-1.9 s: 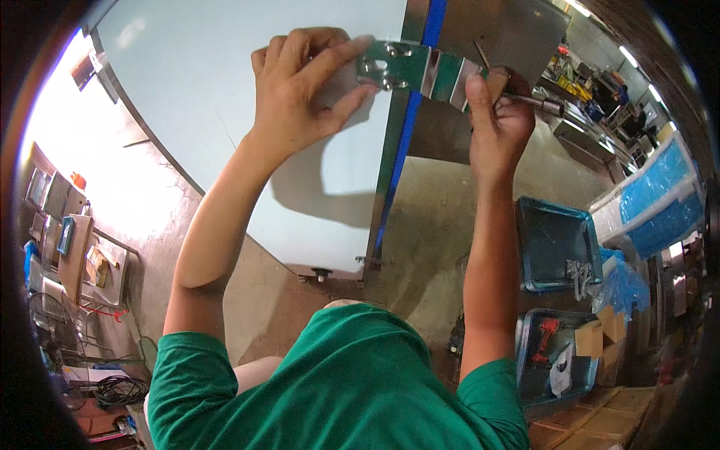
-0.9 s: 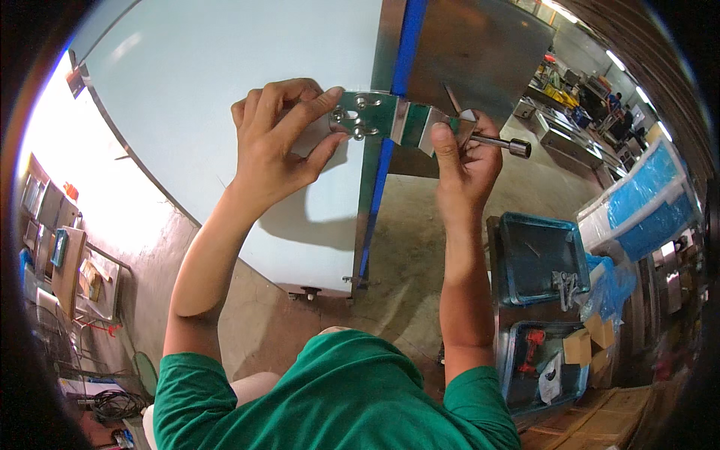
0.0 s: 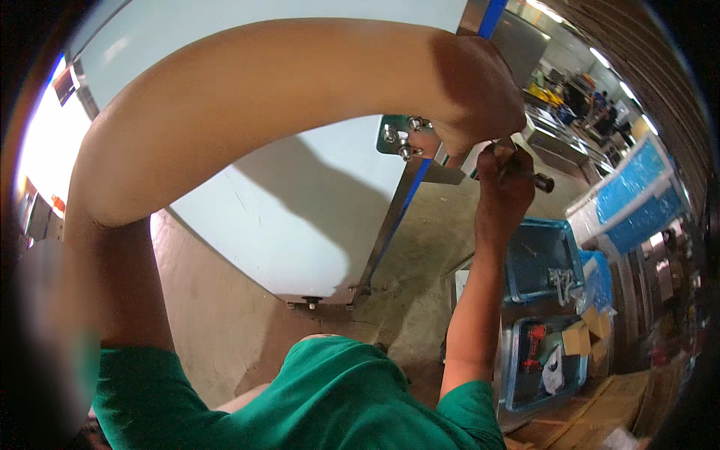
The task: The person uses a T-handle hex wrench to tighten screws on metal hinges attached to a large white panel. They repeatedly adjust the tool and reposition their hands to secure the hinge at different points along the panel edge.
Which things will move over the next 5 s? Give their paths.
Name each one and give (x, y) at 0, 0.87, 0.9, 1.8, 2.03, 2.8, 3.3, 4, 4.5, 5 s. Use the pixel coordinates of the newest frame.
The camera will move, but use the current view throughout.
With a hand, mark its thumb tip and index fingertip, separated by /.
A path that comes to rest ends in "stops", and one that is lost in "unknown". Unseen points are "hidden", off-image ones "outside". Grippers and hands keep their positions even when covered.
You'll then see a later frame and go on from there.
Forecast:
three-way metal hex socket wrench: (515, 171) (424, 237) (424, 236) (430, 241) (434, 238) (454, 216) (429, 241) (450, 226) (428, 256) (426, 237)
left hand: (450, 144)/(476, 129) (476, 155)/(496, 146) (476, 156)/(496, 147) (478, 154)/(502, 150) (477, 150)/(502, 143) (481, 152)/(498, 144) (474, 153)/(491, 142) (482, 137)/(496, 131) (476, 139)/(490, 131) (474, 144)/(489, 134)
right hand: (479, 154)/(496, 148) (434, 209)/(435, 176) (435, 211)/(435, 176) (443, 207)/(437, 163) (446, 208)/(442, 163) (428, 186)/(426, 172) (445, 210)/(439, 161) (409, 184)/(421, 167) (426, 229)/(434, 185) (445, 206)/(444, 159)

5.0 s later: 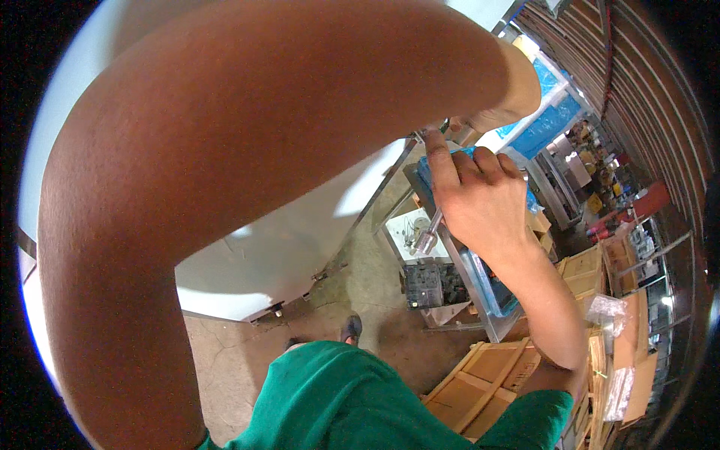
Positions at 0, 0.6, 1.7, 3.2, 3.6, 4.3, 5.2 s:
three-way metal hex socket wrench: (441, 206) (465, 167) (436, 203) (384, 182) (357, 327) hidden hidden
left hand: (448, 114)/(454, 102) (448, 110)/(453, 97) (452, 112)/(457, 104) (552, 75)/(547, 55) (301, 352)/(312, 353) (347, 400)/(350, 404) (346, 392)/(351, 399)
right hand: (446, 175)/(440, 135) (430, 144)/(404, 147) (440, 181)/(431, 131) (408, 135)/(364, 136) (343, 337)/(309, 308) (370, 371)/(371, 367) (358, 377)/(360, 374)

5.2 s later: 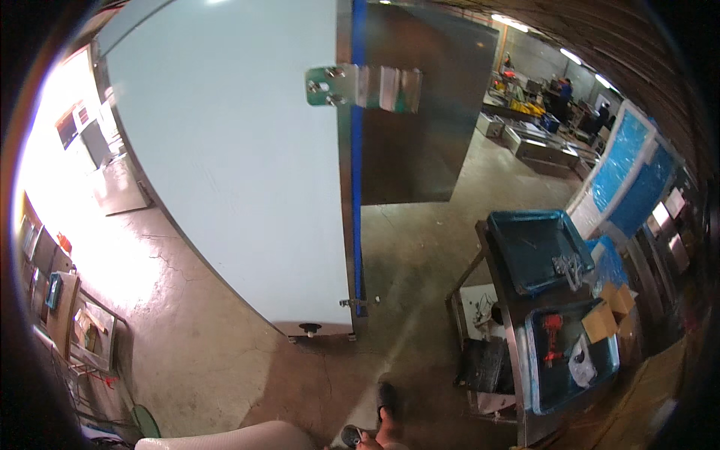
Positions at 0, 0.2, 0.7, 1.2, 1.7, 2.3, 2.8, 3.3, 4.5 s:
three-way metal hex socket wrench: hidden (361, 383) (372, 169) (356, 171) (358, 163) (365, 144) (380, 150) (388, 149) (392, 150)
left hand: (327, 429)/(329, 438) (332, 343)/(345, 355) (339, 135)/(362, 132) (346, 130)/(376, 133) (353, 130)/(380, 133) (350, 125)/(376, 130) (364, 118)/(397, 123) (373, 111)/(404, 113) (380, 121)/(412, 129)
right hand: (350, 422)/(355, 421) (346, 378)/(347, 371) (361, 174)/(358, 140) (364, 173)/(368, 135) (343, 175)/(377, 128) (372, 117)/(357, 155) (368, 159)/(389, 136) (400, 155)/(403, 116) (383, 161)/(397, 146)

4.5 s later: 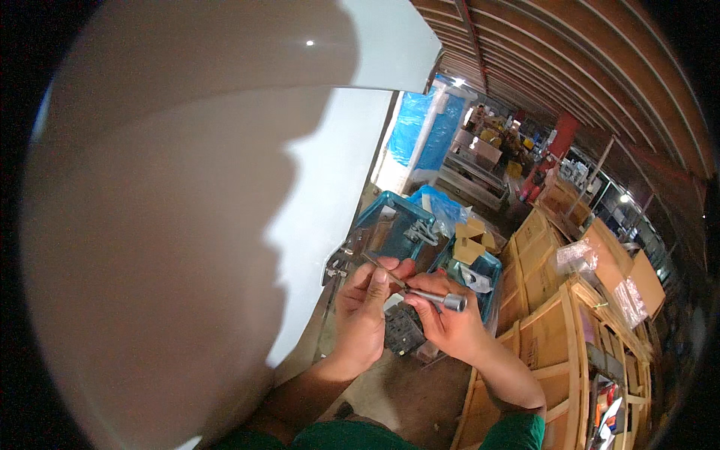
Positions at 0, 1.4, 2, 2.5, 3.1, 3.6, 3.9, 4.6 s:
three-way metal hex socket wrench: (409, 290) (397, 278) (392, 272) (388, 274) (383, 272) (381, 271) (377, 266) (388, 257)
left hand: (379, 271)/(394, 260) (362, 265)/(368, 257) (358, 260)/(366, 250) (354, 258)/(365, 249) (349, 255)/(364, 247) (344, 249)/(358, 244) (341, 250)/(357, 241) (358, 238)/(381, 237)
right hand: (408, 301)/(409, 285) (393, 283)/(406, 282) (392, 283)/(401, 292) (392, 280)/(399, 279) (396, 284)/(397, 268) (384, 283)/(391, 265) (386, 282)/(400, 277) (397, 281)/(397, 271)

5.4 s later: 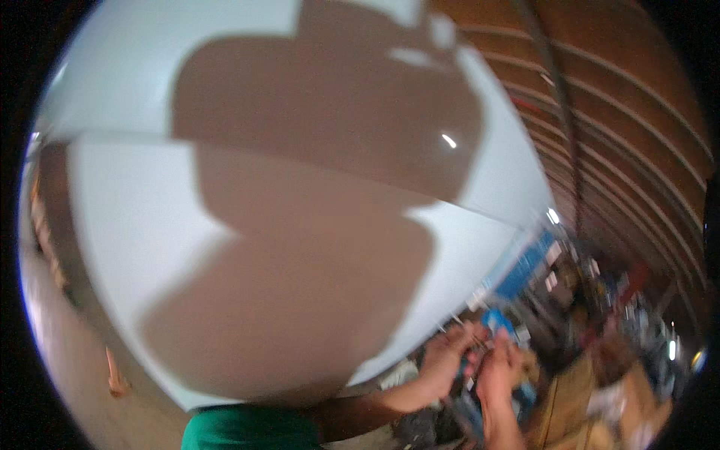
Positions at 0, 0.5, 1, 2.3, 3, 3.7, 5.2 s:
three-way metal hex socket wrench: (478, 351) (493, 406) (486, 394) (484, 394) (483, 389) (481, 386) (474, 379)
left hand: (471, 326)/(484, 335) (487, 383)/(496, 384) (468, 377)/(485, 378) (466, 372)/(475, 376) (463, 368)/(473, 373) (462, 360)/(471, 366) (458, 355)/(468, 361)
right hand: (503, 330)/(482, 335) (492, 414)/(498, 398) (486, 409)/(483, 398) (492, 403)/(492, 399) (488, 400)/(502, 389) (486, 393)/(493, 380) (481, 382)/(473, 391)

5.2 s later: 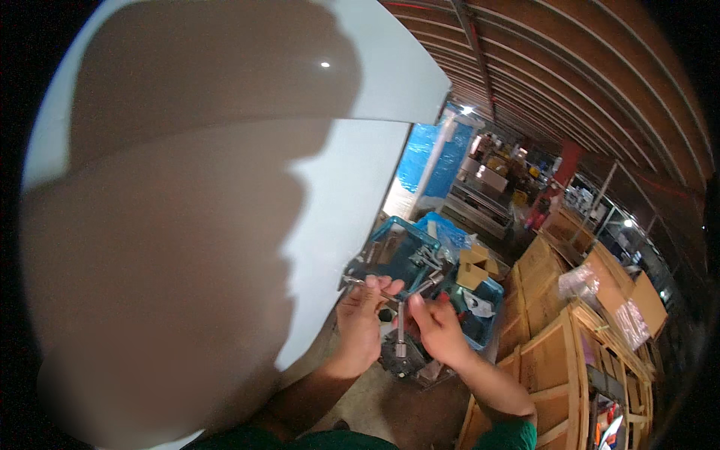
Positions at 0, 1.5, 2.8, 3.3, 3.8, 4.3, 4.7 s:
three-way metal hex socket wrench: (402, 303) hidden hidden (385, 297) (362, 312) (361, 303) (374, 296)
left hand: (370, 281)/(387, 284) (337, 249)/(353, 249) (359, 235)/(369, 233) (354, 264)/(363, 261) (325, 281)/(336, 277) (327, 279)/(337, 277) (338, 287)/(346, 274)
right hand: (411, 304)/(408, 316) (373, 304)/(371, 288) (399, 290)/(399, 279) (394, 272)/(383, 279) (371, 325)/(377, 303) (391, 318)/(392, 304) (381, 307)/(381, 290)

